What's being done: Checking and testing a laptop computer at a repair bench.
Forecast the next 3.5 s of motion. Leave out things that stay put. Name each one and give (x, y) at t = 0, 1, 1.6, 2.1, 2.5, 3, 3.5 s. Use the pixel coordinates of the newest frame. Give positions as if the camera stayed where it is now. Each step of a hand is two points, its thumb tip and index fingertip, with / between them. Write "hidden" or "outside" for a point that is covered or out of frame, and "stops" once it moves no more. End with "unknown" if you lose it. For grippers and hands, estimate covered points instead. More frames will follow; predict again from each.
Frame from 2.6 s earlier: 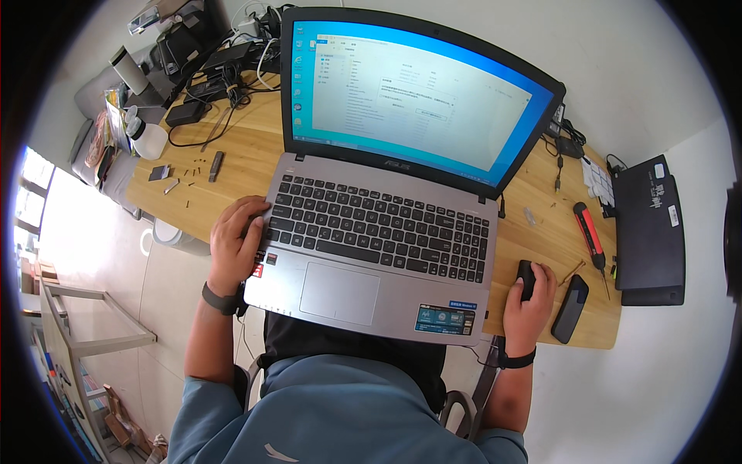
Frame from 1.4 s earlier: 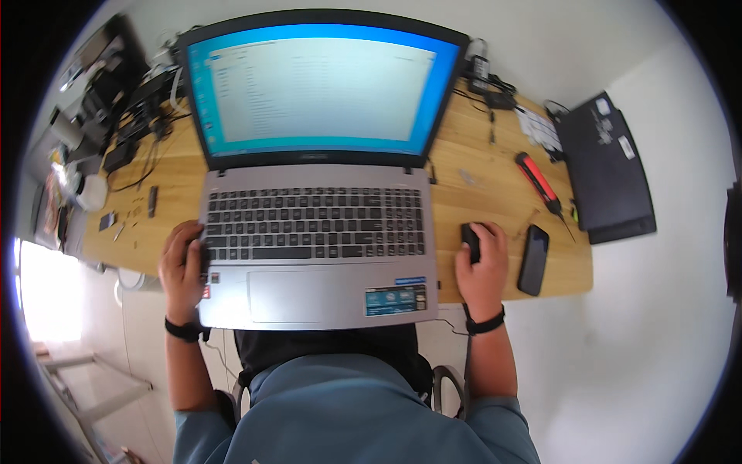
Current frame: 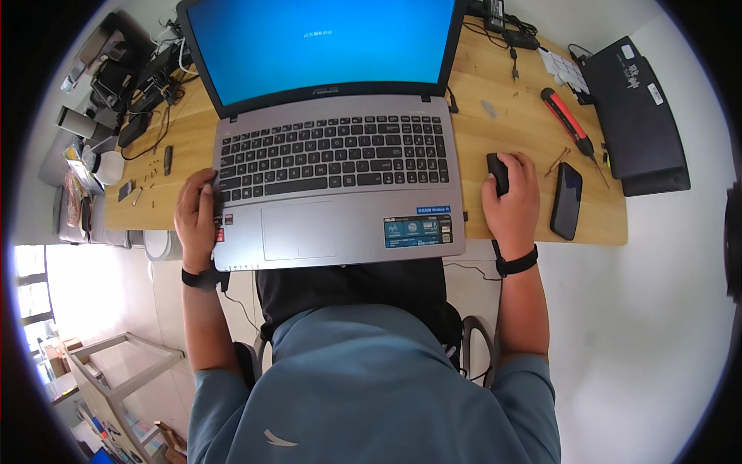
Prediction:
left hand: (204, 188)/(211, 175) (192, 189)/(199, 174) (193, 191)/(200, 175) (193, 184)/(201, 169) stops

